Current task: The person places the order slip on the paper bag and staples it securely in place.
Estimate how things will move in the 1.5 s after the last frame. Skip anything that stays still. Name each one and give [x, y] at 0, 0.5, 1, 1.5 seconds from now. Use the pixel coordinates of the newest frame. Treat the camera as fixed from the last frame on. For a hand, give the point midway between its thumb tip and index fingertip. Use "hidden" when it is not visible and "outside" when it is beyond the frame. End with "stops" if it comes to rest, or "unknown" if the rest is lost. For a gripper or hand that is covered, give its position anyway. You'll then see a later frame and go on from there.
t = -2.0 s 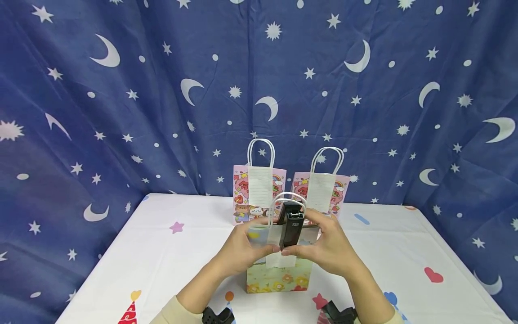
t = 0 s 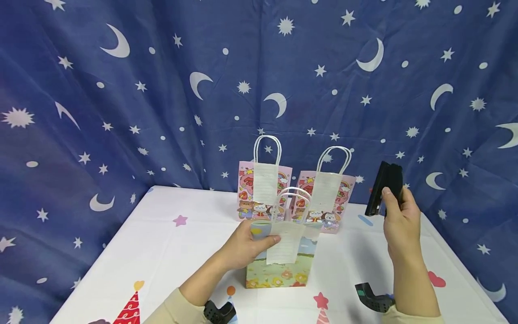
black stapler: [385, 188] [376, 215] [364, 235] hidden
right hand: [387, 184] [378, 208] [365, 228] unknown

